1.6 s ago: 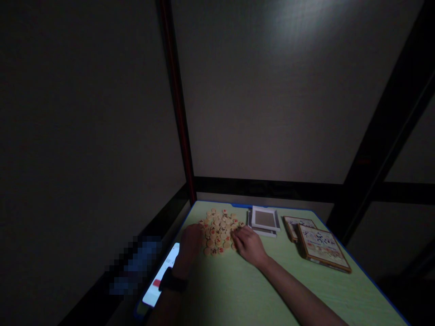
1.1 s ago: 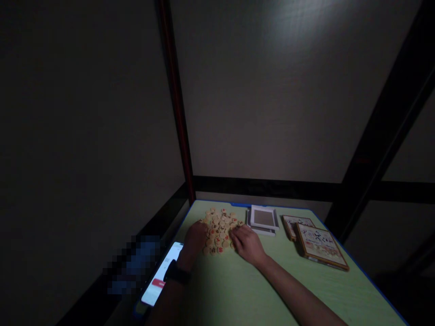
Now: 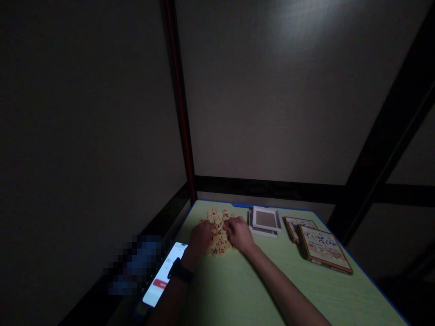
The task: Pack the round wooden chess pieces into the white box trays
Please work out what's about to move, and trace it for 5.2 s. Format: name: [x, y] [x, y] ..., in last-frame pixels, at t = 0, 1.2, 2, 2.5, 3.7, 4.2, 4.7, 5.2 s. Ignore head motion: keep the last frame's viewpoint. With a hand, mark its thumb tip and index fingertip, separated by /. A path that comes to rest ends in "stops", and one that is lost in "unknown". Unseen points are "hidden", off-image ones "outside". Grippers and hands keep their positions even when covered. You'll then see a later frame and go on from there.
left hand: [212, 233]/[215, 230] [199, 229]/[204, 227] [205, 228]/[209, 230] [201, 227]/[206, 229] [199, 232]/[201, 237] [199, 232]/[202, 234] [200, 226]/[202, 232] [203, 244]/[208, 242]
right hand: [227, 227]/[226, 229] [222, 230]/[219, 233] [222, 229]/[219, 233] [222, 231]/[219, 233] [221, 236]/[215, 237] stops

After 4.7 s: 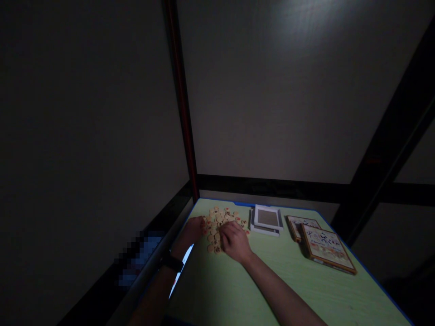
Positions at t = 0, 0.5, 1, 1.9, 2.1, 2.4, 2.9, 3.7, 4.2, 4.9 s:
left hand: [202, 224]/[204, 230] [205, 241]/[210, 240] [209, 235]/[211, 238] [206, 238]/[209, 241] [207, 251]/[211, 247] [207, 247]/[211, 245] [202, 236]/[207, 238] unknown
right hand: [223, 233]/[217, 234] [221, 235]/[215, 235] [221, 235]/[215, 234] [217, 237]/[214, 236] [218, 236]/[215, 234] [228, 229]/[219, 223] [226, 226]/[221, 221] [212, 240]/[209, 237] [234, 244]/[227, 239] [240, 248]/[235, 241]

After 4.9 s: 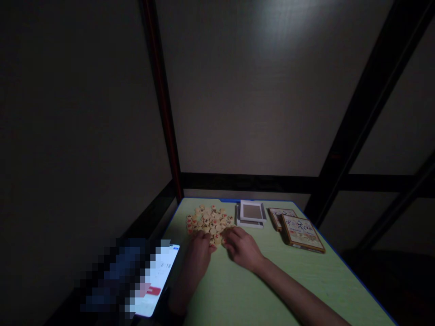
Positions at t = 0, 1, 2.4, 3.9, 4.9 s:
round wooden chess piece: hidden hidden hidden [221, 219] [237, 235]
left hand: [211, 247]/[211, 243] [214, 241]/[216, 244] [204, 245]/[207, 241] [203, 240]/[207, 239] [203, 234]/[210, 234]
right hand: [227, 244]/[223, 238] [237, 248]/[231, 245] [220, 239]/[216, 242] [223, 225]/[215, 220] [237, 236]/[234, 232]

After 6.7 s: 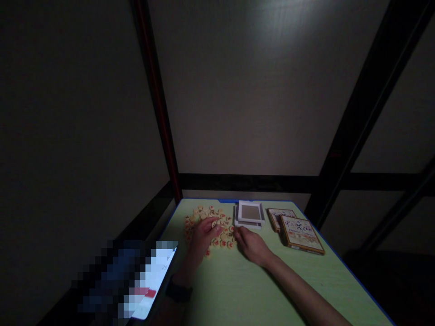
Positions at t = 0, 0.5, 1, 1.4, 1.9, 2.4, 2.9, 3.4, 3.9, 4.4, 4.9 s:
round wooden chess piece: [215, 224] [217, 225] [222, 232] [224, 238] [224, 250] [223, 255] [219, 254] hidden hidden hidden hidden
round wooden chess piece: hidden hidden hidden [229, 241] [238, 247] [230, 257] [225, 252] stops
left hand: [222, 226]/[218, 220] [221, 225]/[218, 222] [222, 229]/[225, 229] [230, 239]/[229, 234] [222, 256]/[224, 249] [222, 259]/[225, 258] [218, 257]/[222, 256] [223, 253]/[229, 254] [203, 260]/[201, 251] [202, 256]/[201, 251] [204, 241]/[207, 242]
right hand: [237, 234]/[236, 237] [243, 234]/[241, 240] [236, 230]/[233, 235] [229, 247]/[224, 232] [236, 251]/[232, 246] [232, 264]/[225, 258] [231, 239]/[225, 242] [218, 239]/[216, 239] [217, 235]/[212, 237] [213, 234]/[210, 238] [237, 229]/[234, 235]

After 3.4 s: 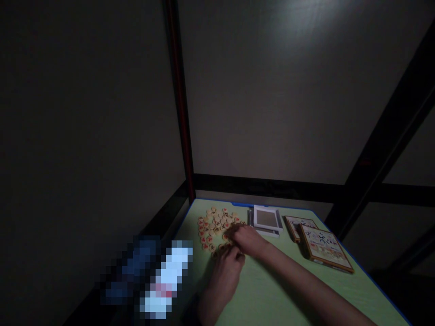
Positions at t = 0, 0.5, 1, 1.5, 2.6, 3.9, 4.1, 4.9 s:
left hand: [238, 259]/[244, 260] [217, 264]/[215, 254] [217, 259]/[215, 254] [219, 244]/[221, 245] [217, 233]/[220, 230] [228, 240]/[231, 234] [213, 230]/[218, 226] [210, 233]/[215, 231]
right hand: [233, 243]/[231, 243] [232, 239]/[226, 240] [227, 238]/[225, 242] [253, 235]/[249, 241] [231, 229]/[226, 227] [238, 230]/[232, 232] [232, 228]/[226, 229] [223, 231]/[219, 229]

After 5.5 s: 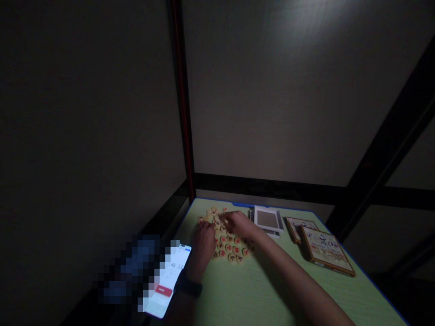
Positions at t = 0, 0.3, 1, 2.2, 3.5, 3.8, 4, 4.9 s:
round wooden chess piece: [223, 216] [237, 214] [254, 236] hidden hidden hidden hidden hidden
right hand: [232, 226]/[222, 223] [242, 216]/[234, 213] [260, 238]/[250, 237] [253, 250]/[246, 246] [226, 232]/[222, 236] [227, 229]/[223, 232] [230, 227]/[226, 231] [229, 228]/[227, 232]

